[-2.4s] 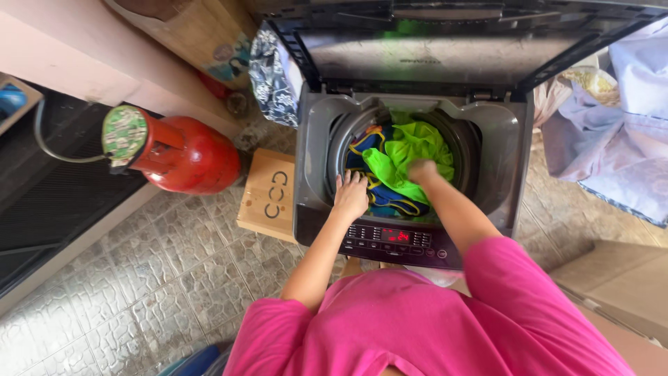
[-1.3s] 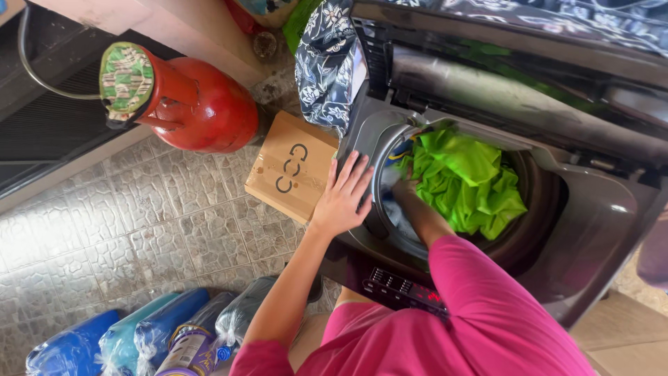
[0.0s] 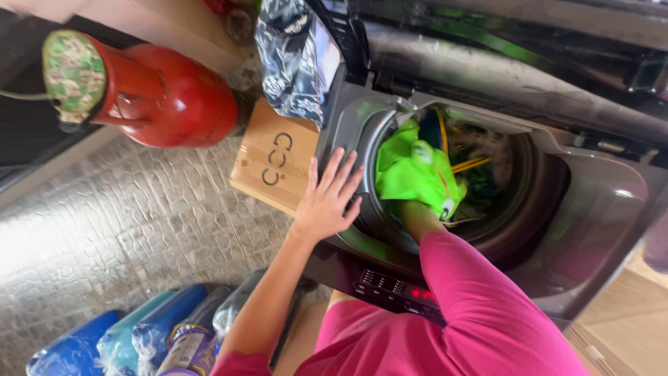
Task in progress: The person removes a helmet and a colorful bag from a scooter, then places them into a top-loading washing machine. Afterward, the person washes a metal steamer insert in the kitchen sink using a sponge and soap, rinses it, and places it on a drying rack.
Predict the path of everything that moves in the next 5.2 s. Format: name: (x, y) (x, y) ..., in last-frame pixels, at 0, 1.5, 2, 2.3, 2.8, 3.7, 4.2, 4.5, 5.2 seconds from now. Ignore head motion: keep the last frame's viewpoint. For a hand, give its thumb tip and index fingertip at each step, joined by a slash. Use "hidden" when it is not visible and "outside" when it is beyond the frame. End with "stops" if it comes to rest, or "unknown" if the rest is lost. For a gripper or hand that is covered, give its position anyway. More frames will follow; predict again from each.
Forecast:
bright green garment: (417, 172) (391, 158) (386, 187) stops
navy garment with yellow trim: (447, 146) (447, 146) (447, 146) (473, 179) (453, 166) (450, 183) (437, 153) (440, 177) (444, 179)
right hand: (397, 193)/(391, 165) (369, 180)/(378, 155) (375, 203)/(383, 180) (420, 216)/(423, 164) (399, 174)/(403, 151) (433, 234)/(436, 174) (398, 196)/(398, 185) (445, 202)/(436, 180) (464, 170)/(465, 161)

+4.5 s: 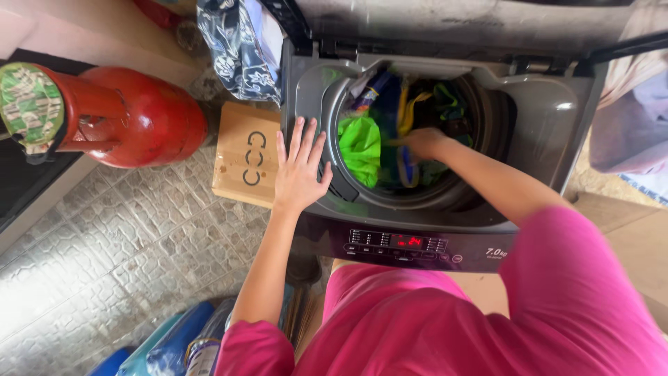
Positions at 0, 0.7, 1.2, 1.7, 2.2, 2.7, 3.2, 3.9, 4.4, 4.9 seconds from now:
navy garment with yellow trim: (402, 131) (407, 134) (409, 152) stops
washing machine lid: (444, 25) (444, 25) (444, 25) (444, 25) (444, 25) (444, 25) (444, 25) (444, 25) (437, 83) (430, 140)
right hand: (415, 159)/(403, 141) (427, 126)/(427, 118) (402, 56)/(390, 63) (378, 132)/(382, 136) (413, 43)/(401, 50) (434, 143)/(429, 137) (491, 204)/(508, 190) (522, 244)/(527, 247) (522, 248)/(541, 251) (542, 252)/(571, 252)

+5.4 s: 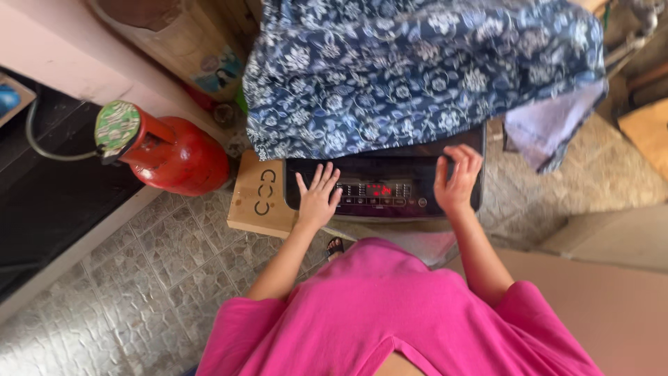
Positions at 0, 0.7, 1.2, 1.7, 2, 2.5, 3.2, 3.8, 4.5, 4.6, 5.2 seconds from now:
left hand: (339, 188)/(336, 166) (258, 207)/(251, 203) (200, 273)/(210, 262) (129, 296)/(133, 295) (29, 291)/(41, 287) outside outside outside outside outside outside
right hand: (443, 156)/(451, 148) (306, 182)/(299, 167) (115, 219)/(101, 242) (81, 293)/(93, 298) outside/(5, 320) outside outside outside outside outside outside

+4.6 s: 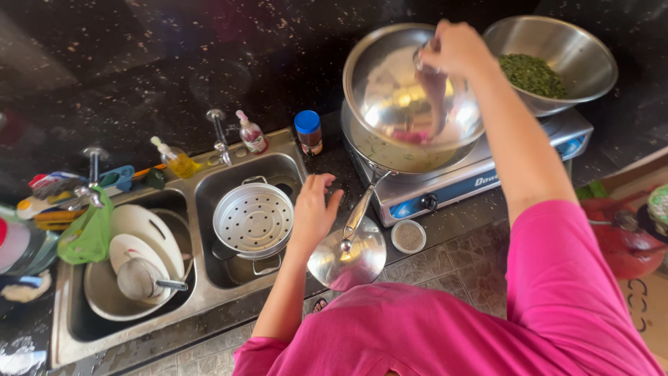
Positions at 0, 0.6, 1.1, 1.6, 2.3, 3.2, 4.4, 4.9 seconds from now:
large domed steel wok lid: (415, 89) (406, 117) (406, 123) stops
small green plastic bag: (87, 232) (87, 232) (87, 232) (87, 232) (87, 232) (104, 228) (104, 228) (72, 214)
crumpled white scrap: (26, 289) (26, 289) (26, 289) (26, 289) (26, 289) (26, 289) (61, 228) hidden
left hand: (340, 193)/(331, 178) (351, 213)/(342, 200) (376, 213)/(369, 196) (366, 218)/(355, 201) (158, 339)/(140, 329) (80, 294)/(75, 291) (56, 248)/(66, 251) (15, 187)/outside
right hand: (423, 57)/(441, 40) (403, 95)/(424, 74) (432, 203)/(442, 219) (433, 202)/(431, 217) (215, 291)/(216, 283) (86, 260)/(88, 257) (68, 228)/(72, 228) (105, 230)/(109, 226)

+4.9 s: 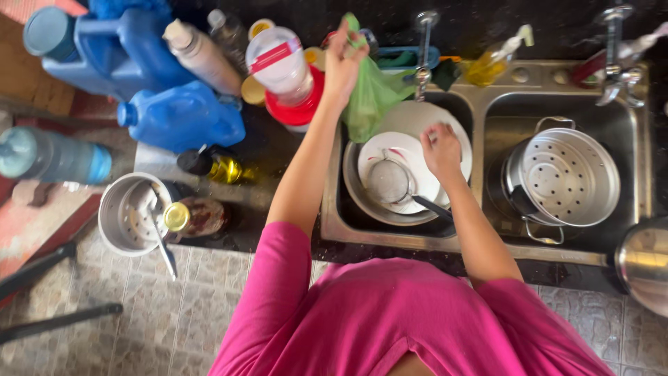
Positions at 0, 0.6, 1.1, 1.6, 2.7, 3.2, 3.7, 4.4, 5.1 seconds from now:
small green plastic bag: (371, 92) (378, 97) (391, 96) (372, 105) (378, 106) stops
yellow and green sponge: hidden hidden hidden (345, 46) (523, 64) (520, 98) (565, 125) (554, 130) outside
perforated metal steamer insert: (569, 178) (569, 178) (569, 178) (569, 178) (569, 178) (569, 178) (569, 178) (569, 178) (577, 149)
left hand: (366, 47)/(350, 17) (383, 118)/(375, 103) (375, 111)/(372, 102) (363, 128)/(360, 117) (528, 22)/(517, 30) (538, 26)/(526, 19) (639, 99)/(654, 94) (648, 92)/(646, 82) (548, 106)/(542, 97)
right hand: (423, 132)/(428, 130) (410, 122)/(413, 116) (356, 68)/(349, 60) (354, 55)/(359, 42) (552, 53)/(525, 48) (543, 80)/(527, 79) (588, 96)/(576, 95) (561, 96)/(556, 95) (664, 110)/(667, 96)

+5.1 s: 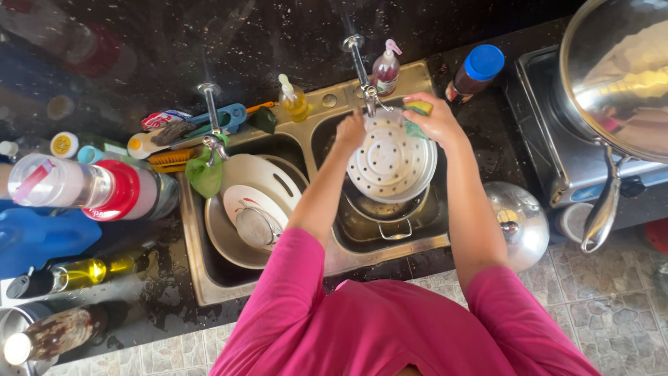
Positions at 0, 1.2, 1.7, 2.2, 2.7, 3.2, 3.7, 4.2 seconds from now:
yellow and green sponge: (417, 108) (392, 114) (401, 104) (401, 104) (397, 127) (283, 207) hidden hidden
perforated metal steamer insert: (389, 155) (390, 152) (381, 156) (367, 150) (335, 176) (261, 220) (223, 256) (168, 288)
left hand: (363, 122)/(358, 115) (351, 144)/(354, 145) (347, 149)/(349, 155) (329, 147)/(323, 142) (330, 158)/(299, 151) (255, 209)/(219, 207) (198, 257)/(188, 241) (158, 278)/(143, 264)
right hand: (404, 116)/(404, 103) (380, 115)/(388, 110) (394, 101)/(396, 100) (394, 102)/(398, 101) (379, 129)/(390, 119) (296, 213)/(287, 202) (228, 265)/(217, 258) (183, 268)/(171, 262)

